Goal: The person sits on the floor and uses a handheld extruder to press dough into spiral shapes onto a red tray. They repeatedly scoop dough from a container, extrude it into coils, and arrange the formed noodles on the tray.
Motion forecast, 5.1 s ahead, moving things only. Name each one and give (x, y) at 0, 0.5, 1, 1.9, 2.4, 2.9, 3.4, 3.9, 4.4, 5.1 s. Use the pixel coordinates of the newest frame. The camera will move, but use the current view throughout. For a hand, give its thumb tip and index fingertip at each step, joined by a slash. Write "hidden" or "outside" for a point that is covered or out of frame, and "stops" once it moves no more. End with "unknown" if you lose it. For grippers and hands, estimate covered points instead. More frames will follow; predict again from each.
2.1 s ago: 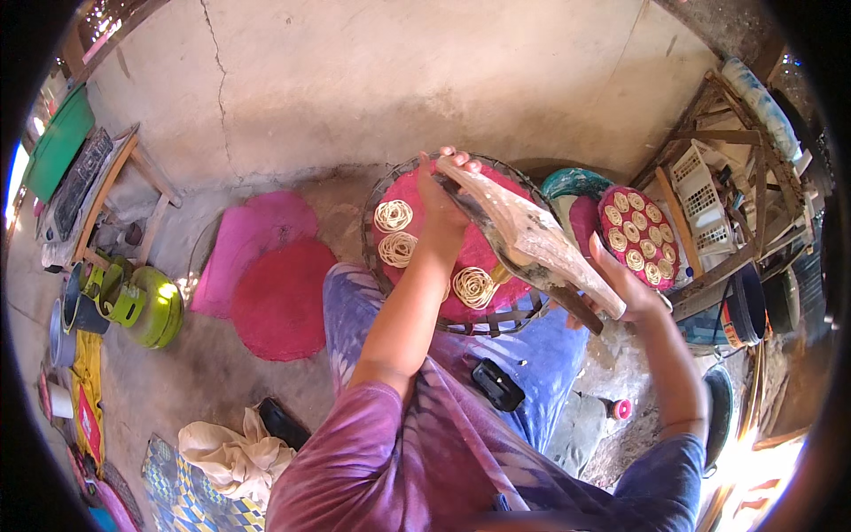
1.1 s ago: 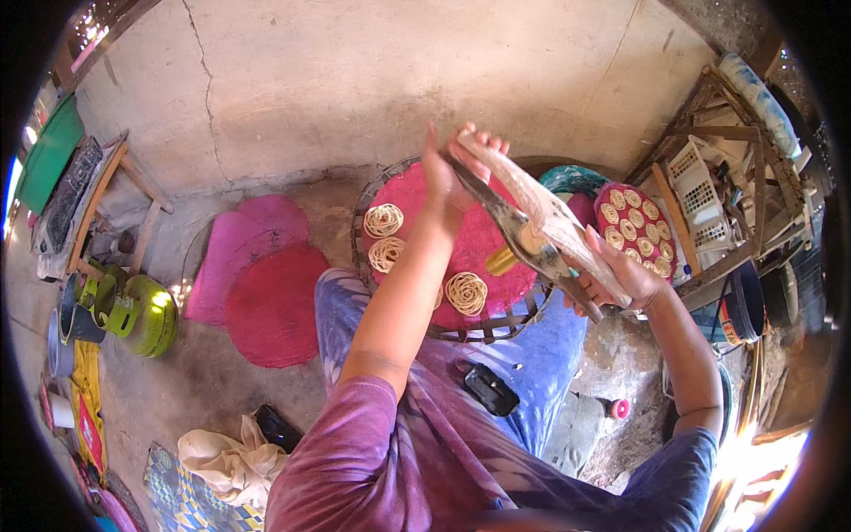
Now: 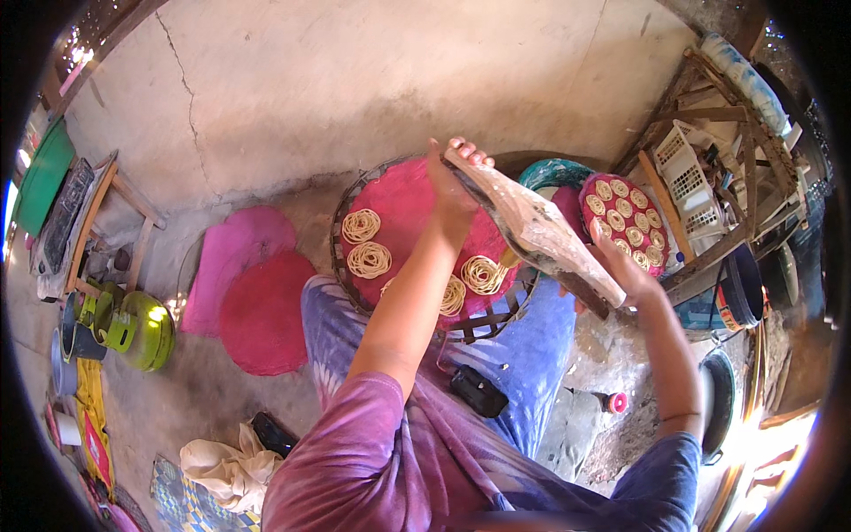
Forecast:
dark-handled extruder body with brass barrel: (524, 253) (491, 242) (436, 234) (448, 231) (435, 226) (429, 216) (513, 204) (580, 284) (571, 277) (538, 258)
pale wooden extruder plunger: (537, 226) (498, 211) (448, 204) (452, 204) (430, 199) (438, 188) (539, 182) (611, 257) (597, 257) (573, 233)
left hand: (428, 138)/(449, 148) (382, 138)/(390, 145) (330, 141)/(359, 142) (335, 153)/(355, 155) (316, 164)/(323, 173) (309, 125)/(337, 138) (425, 196)/(428, 193) (422, 247)/(423, 240) (413, 236)/(414, 232) (434, 157)/(449, 139)
right hand: (591, 226)/(557, 264) (505, 265)/(495, 247) (488, 201)/(472, 244) (488, 200)/(502, 249) (457, 219)/(434, 238) (493, 184)/(479, 229) (586, 224)/(541, 246) (605, 319)/(551, 315) (602, 312)/(542, 307) (595, 289)/(534, 298)

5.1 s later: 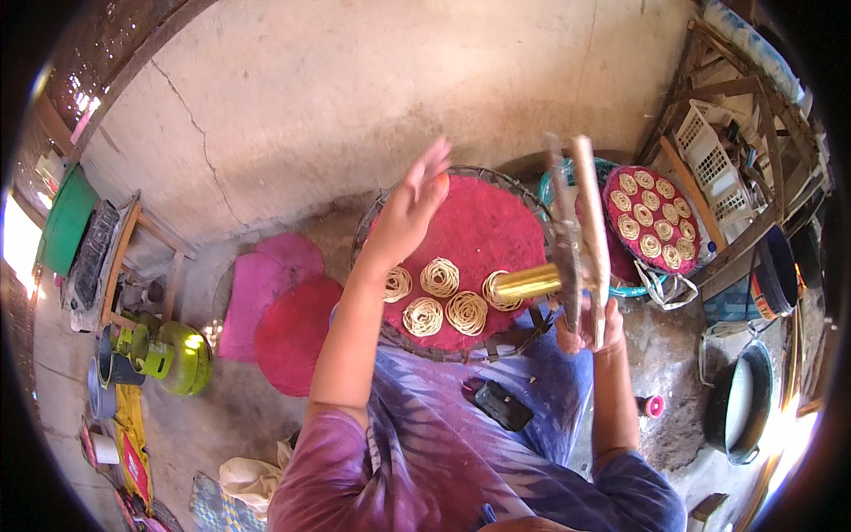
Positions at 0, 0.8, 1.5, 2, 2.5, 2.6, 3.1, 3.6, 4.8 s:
dark-handled extruder body with brass barrel: (558, 269) (495, 228) (507, 222) (515, 217) (529, 211) (518, 225) (507, 409) (488, 341) (373, 132)
pale wooden extruder plunger: (593, 239) (497, 201) (516, 198) (528, 196) (544, 191) (537, 202) (475, 391) (536, 273) hidden
left hand: (435, 180)/(451, 157) (381, 152)/(402, 165) (419, 148)/(465, 156) (477, 196)/(488, 221) (479, 249)/(466, 210) (483, 262)/(473, 212) (508, 372)/(516, 352) (492, 364)/(498, 335) (409, 137)/(390, 116)
right hand: (620, 297)/(557, 310) (519, 205)/(543, 248) (551, 213)/(556, 251) (563, 215)/(557, 249) (581, 221)/(568, 254) (581, 235)/(564, 266) (518, 339)/(496, 307) (518, 280)/(505, 215) (609, 258)/(609, 253)

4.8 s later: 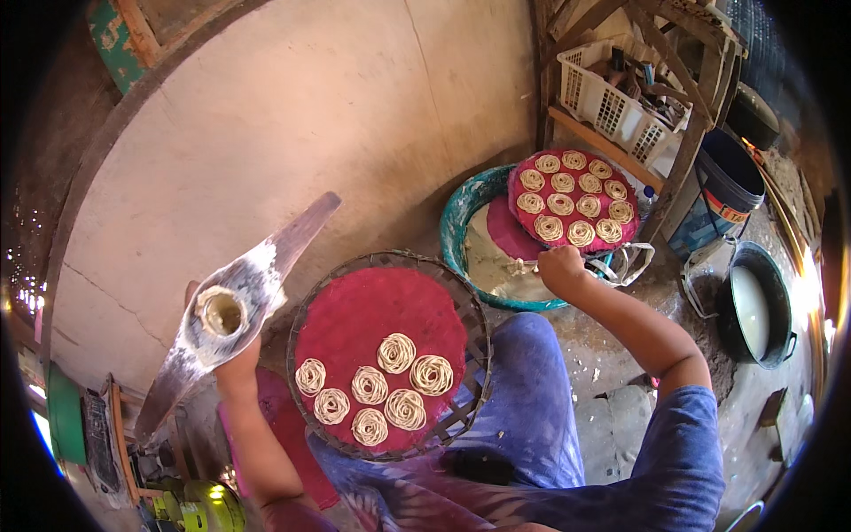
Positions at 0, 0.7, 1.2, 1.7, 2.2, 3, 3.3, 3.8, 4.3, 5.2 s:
dark-handled extruder body with brass barrel: (223, 313) (258, 341) (326, 351) (257, 386) (221, 396) (245, 358) (199, 435) outside (184, 521) (405, 461)
pale wooden extruder plunger: hidden hidden (227, 388) (224, 463) (233, 485) (238, 458) (245, 478) (264, 514) (322, 513) (405, 456)
narrow dough spatula: (524, 267) (526, 278) (415, 323) (320, 411) (307, 419) (320, 391) (514, 272) (550, 288) stops
left hand: (258, 296)/(229, 292) (283, 341)/(231, 312) (320, 335)/(303, 336) (275, 386)/(262, 376) (250, 392)/(235, 381) (253, 363)/(242, 352) (213, 429)/(190, 416) outside/(162, 524) (187, 512)/(203, 513) (434, 471)/(420, 429)
right hand: (543, 267)/(542, 260) (552, 283)/(542, 276) (482, 326)/(442, 309) (456, 435)/(381, 413) (406, 447)/(363, 414) (401, 415)/(380, 395) (535, 289)/(527, 276) (599, 304)/(574, 305) (610, 316)/(585, 316) (449, 523)/(412, 421)

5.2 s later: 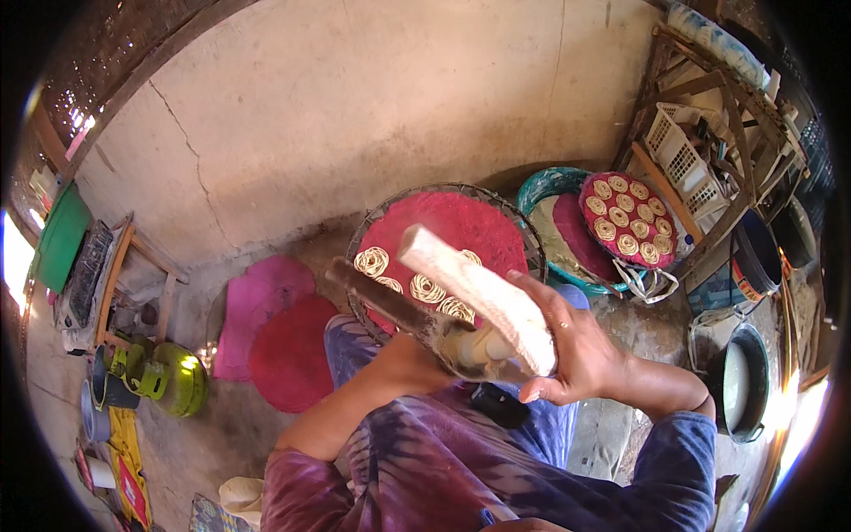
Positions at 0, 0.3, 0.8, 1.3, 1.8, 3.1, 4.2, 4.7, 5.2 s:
dark-handled extruder body with brass barrel: (459, 348) (454, 338) (432, 222) (399, 219) (403, 223) (452, 200) (450, 197) (465, 204) (472, 198)
pale wooden extruder plunger: (505, 309) (484, 301) (460, 172) (403, 190) (408, 194) (473, 182) (456, 174) (473, 181) (488, 177)
left hand: (481, 366)/(487, 319) (483, 364)/(493, 323) (327, 128)/(371, 110) (304, 171)/(321, 162) (306, 168)/(324, 160) (412, 244)/(398, 216) (357, 143)/(380, 136) (380, 141)/(410, 133) (446, 188)/(458, 210)
right hand: (510, 397)/(525, 276) (541, 344)/(501, 317) (518, 183)/(486, 256) (438, 188)/(445, 220) (445, 190)/(456, 223) (509, 205)/(499, 230) (485, 170)/(499, 216) (505, 184)/(518, 229) (521, 185)/(521, 224)

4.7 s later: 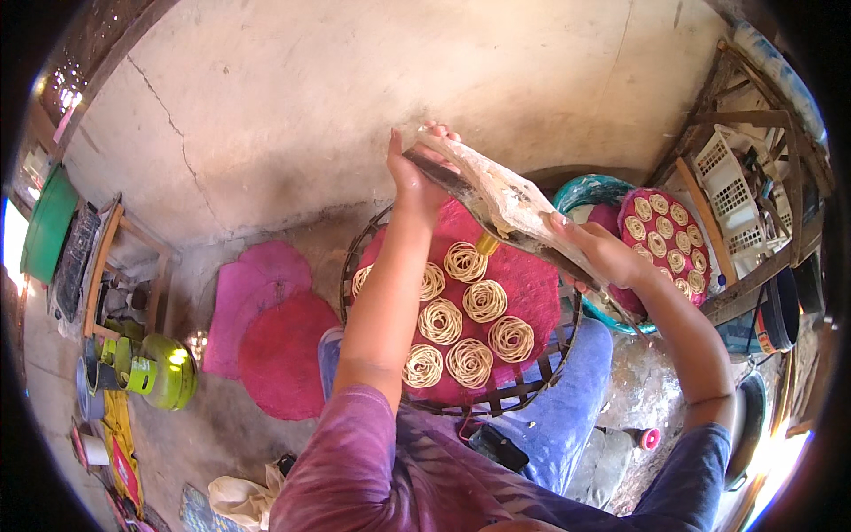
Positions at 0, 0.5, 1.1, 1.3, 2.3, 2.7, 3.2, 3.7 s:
dark-handled extruder body with brass barrel: (499, 229) (508, 222) (551, 225) (542, 264) (556, 281) (575, 279) (594, 265) (645, 283)
pale wooden extruder plunger: (512, 199) (532, 198) (583, 208) (586, 243) (573, 255) (597, 261) (624, 255) (683, 266)
left hand: (394, 129)/(435, 124) (474, 197)/(483, 220) (468, 231)/(456, 196) (407, 112)/(482, 100) (444, 154)/(476, 157) (539, 219)/(538, 229) (542, 270)/(545, 264) (329, 285)/(319, 288)
right hand: (556, 215)/(560, 268) (575, 219)/(563, 260) (629, 241)/(601, 277) (644, 265)/(605, 309) (621, 270)/(618, 328) (638, 286)/(620, 323) (654, 287)/(630, 318) (682, 321)/(644, 334)

